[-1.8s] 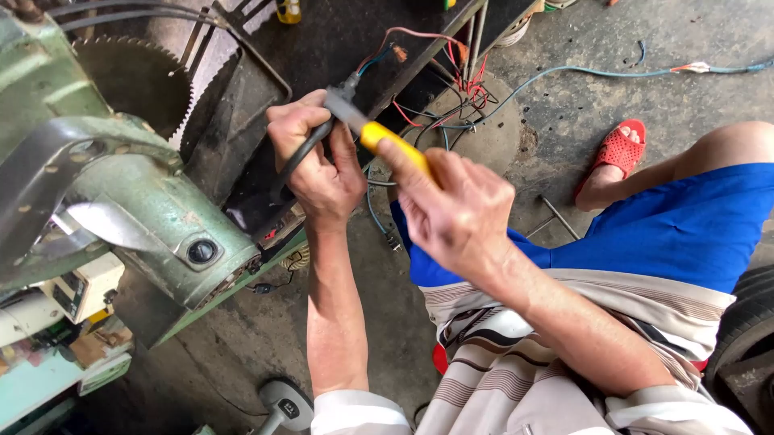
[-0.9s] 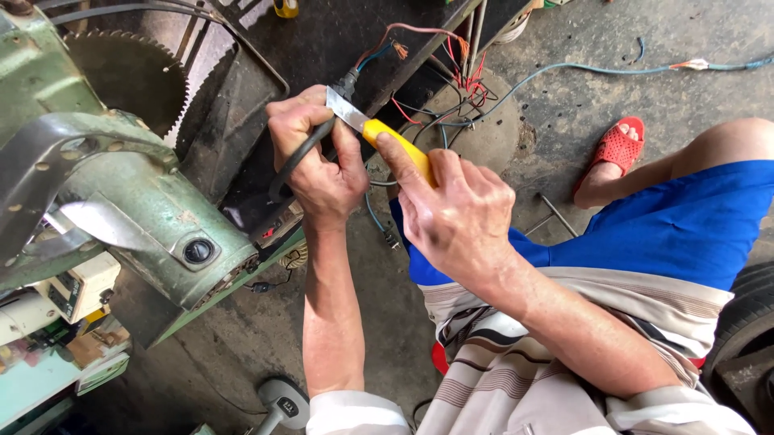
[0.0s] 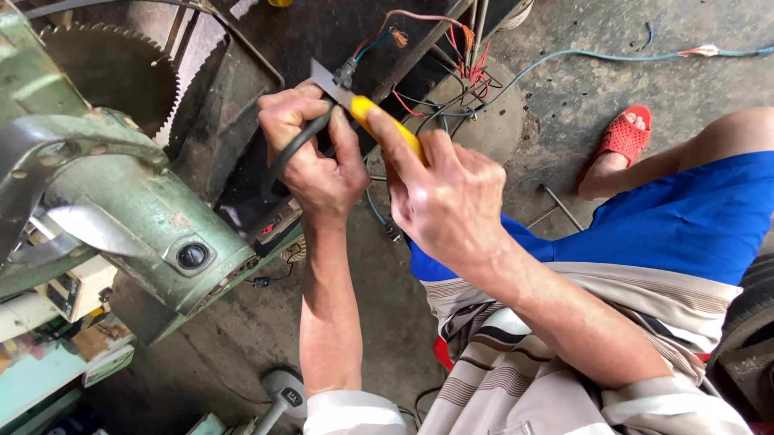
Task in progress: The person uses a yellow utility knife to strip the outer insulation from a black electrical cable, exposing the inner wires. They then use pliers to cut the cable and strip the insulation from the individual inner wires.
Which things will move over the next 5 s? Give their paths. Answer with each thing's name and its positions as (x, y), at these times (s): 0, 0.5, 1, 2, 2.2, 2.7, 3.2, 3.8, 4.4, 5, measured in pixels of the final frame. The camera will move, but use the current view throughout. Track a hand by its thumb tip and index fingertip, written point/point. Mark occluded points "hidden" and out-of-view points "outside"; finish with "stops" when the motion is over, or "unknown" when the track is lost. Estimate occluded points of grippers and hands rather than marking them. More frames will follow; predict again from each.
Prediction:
yellow utility knife: (365, 111) (368, 120) (368, 120) (358, 102) (403, 117) (475, 203) (545, 244) (577, 274) (671, 176) (581, 265)
black electrical cable: (308, 132) (307, 124) (309, 121) (303, 116) (300, 119) (410, 252) (482, 275) (523, 280) (540, 285) (522, 282)
left hand: (329, 110)/(322, 113) (327, 109)/(319, 113) (325, 106)/(320, 112) (324, 102)/(315, 107) (324, 104)/(312, 110) (435, 236)/(429, 232) (517, 256)/(509, 261) (559, 270)/(538, 266) (560, 274)/(550, 271) (545, 272)/(527, 267)
right hand: (397, 148)/(371, 110) (398, 160)/(374, 126) (395, 159)/(377, 121) (386, 141)/(364, 101) (410, 156)/(421, 104) (453, 248)/(438, 201) (524, 237)/(521, 230) (565, 256)/(562, 251) (592, 215)/(602, 216) (556, 278)/(567, 259)

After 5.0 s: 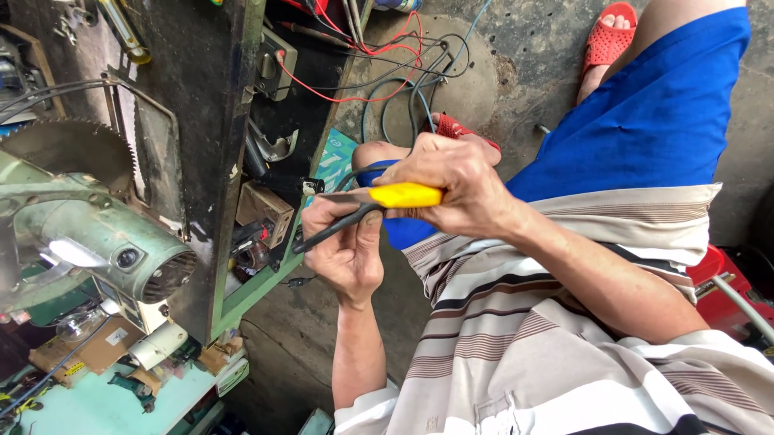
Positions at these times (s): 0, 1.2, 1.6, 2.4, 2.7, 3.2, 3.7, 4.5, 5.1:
yellow utility knife: (399, 195) (349, 95) (264, 144) (222, 136) (221, 129) (223, 126) (222, 126) (215, 114) (220, 120)
black electrical cable: (347, 221) (287, 203) (173, 143) (174, 140) (174, 139) (182, 138) (180, 137) (156, 129) (143, 122)
left hand: (372, 209)/(358, 209) (289, 195)/(300, 189) (186, 133)/(171, 123) (190, 125)/(175, 118) (189, 125)/(174, 118) (191, 120)/(181, 118) (191, 121)/(178, 116) (175, 120)/(166, 112) (170, 112)/(163, 106)
right hand: (380, 212)/(379, 192) (336, 147)/(321, 102) (287, 174)/(266, 131) (256, 153)/(227, 129) (253, 148)/(227, 122) (255, 149)/(229, 122) (252, 146)/(230, 122) (246, 131)/(222, 100) (252, 139)/(228, 107)

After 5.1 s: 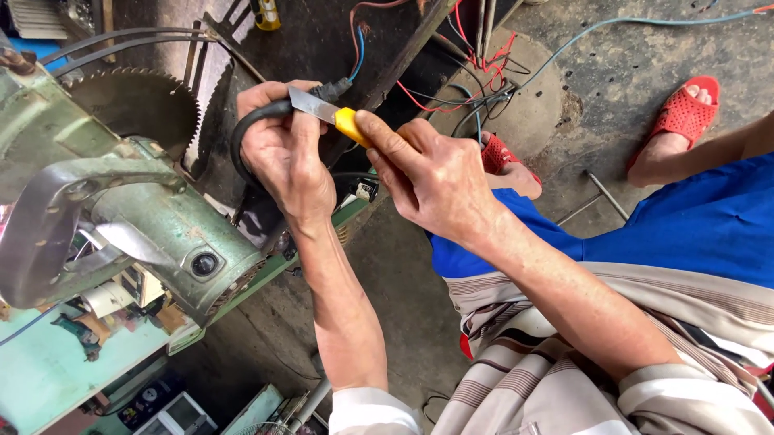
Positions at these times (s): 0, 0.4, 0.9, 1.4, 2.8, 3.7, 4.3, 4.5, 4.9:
yellow utility knife: (348, 122) (350, 126) (341, 114) (348, 121) (575, 165) (607, 161) (414, 161) (373, 157) (361, 149)
black electrical cable: (271, 110) (270, 107) (271, 108) (273, 116) (400, 229) (515, 263) (320, 98) (324, 97) (329, 92)
left hand: (307, 105)/(299, 95) (305, 100)/(295, 93) (307, 105)/(295, 93) (309, 111)/(299, 95) (423, 223)/(406, 212) (527, 269)/(518, 248) (311, 113)/(316, 108) (317, 121)/(316, 104) (311, 126)/(317, 108)
right hand: (375, 150)/(366, 111) (373, 157)/(366, 117) (359, 146)/(356, 106) (367, 153)/(364, 111) (509, 205)/(532, 199) (527, 213)/(542, 204) (429, 195)/(426, 158) (399, 189)/(387, 161) (384, 177)/(371, 146)

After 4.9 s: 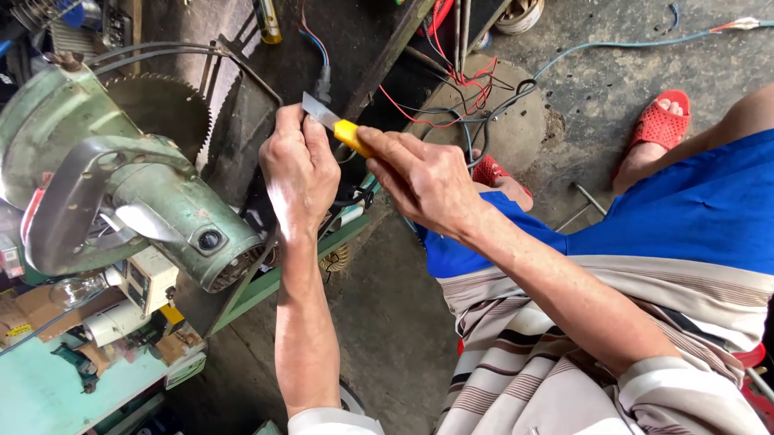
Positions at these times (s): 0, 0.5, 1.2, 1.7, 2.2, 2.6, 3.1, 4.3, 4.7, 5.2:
yellow utility knife: (348, 134) (355, 127) (356, 123) (356, 123) (341, 112) (340, 110) (346, 111) (346, 121) (350, 115) (351, 115)
left hand: (307, 120)/(313, 107) (310, 122)/(316, 106) (315, 123)/(318, 103) (322, 124)/(312, 105) (318, 121)/(314, 108) (319, 120)/(309, 99) (313, 118)/(312, 103) (307, 109)/(313, 120) (310, 108)/(315, 123) (317, 112)/(316, 130)
right hand: (369, 159)/(358, 131) (374, 155)/(361, 128) (378, 150)/(364, 125) (378, 148)/(370, 120) (362, 136)/(354, 106) (365, 136)/(354, 103) (372, 137)/(360, 104) (370, 149)/(359, 117) (371, 141)/(361, 110) (373, 142)/(363, 111)

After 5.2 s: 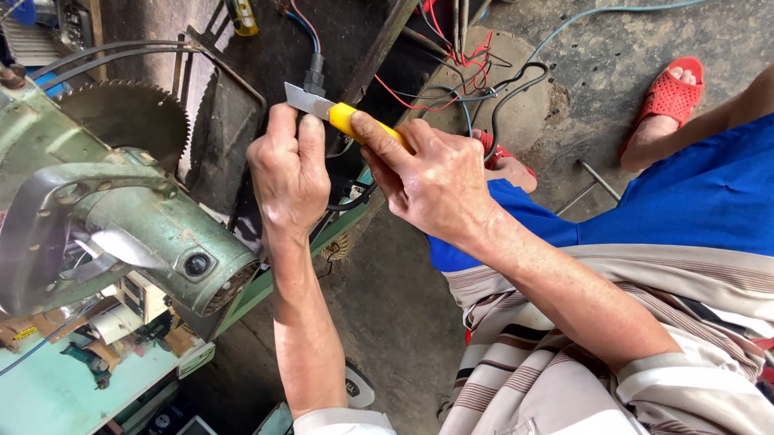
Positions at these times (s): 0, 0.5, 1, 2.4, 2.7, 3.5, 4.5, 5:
yellow utility knife: (343, 117) (334, 109) (346, 111) (351, 109) (338, 101) (445, 119) (578, 197) (711, 112)
black electrical cable: (313, 82) (313, 78) (316, 77) (315, 71) (312, 68) (397, 162) (554, 239) (558, 232)
left hand: (306, 117)/(306, 135) (308, 113)/(305, 133) (308, 111)/(304, 131) (310, 110)/(302, 128) (308, 108)/(304, 122) (405, 180)/(389, 157) (576, 230)/(575, 230) (559, 253)/(565, 255)
right hand: (370, 145)/(357, 113) (356, 140)/(350, 105) (368, 136)/(360, 104) (376, 136)/(365, 102) (368, 130)/(354, 94) (396, 196)/(425, 134) (574, 206)/(588, 198) (674, 125)/(703, 114)

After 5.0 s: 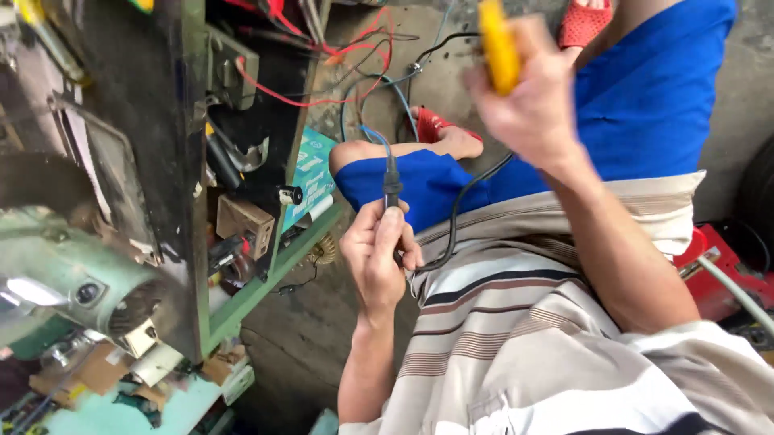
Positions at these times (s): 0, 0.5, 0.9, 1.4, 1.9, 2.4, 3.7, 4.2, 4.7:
yellow utility knife: (498, 46) (434, 180) (412, 208) (426, 154) (502, 94) (403, 212) (578, 79) (371, 171) (293, 132)
black electrical cable: (392, 193) (398, 203) (397, 236) (403, 203) (388, 198) (371, 202) (374, 211) (341, 230) (137, 200)
left hand: (393, 212)/(409, 212) (408, 211)/(411, 214) (413, 209)/(409, 253) (412, 205)/(410, 200) (394, 213)/(386, 184) (374, 225)/(369, 199) (377, 225)/(369, 203) (327, 254)/(328, 233) (145, 198)/(136, 190)
right hand: (476, 67)/(491, 50) (413, 194)/(418, 169) (423, 190)/(409, 191) (415, 160)/(414, 164) (488, 108)/(481, 80) (409, 221)/(383, 185) (552, 81)/(562, 66) (326, 209)/(341, 200) (258, 162)/(250, 100)

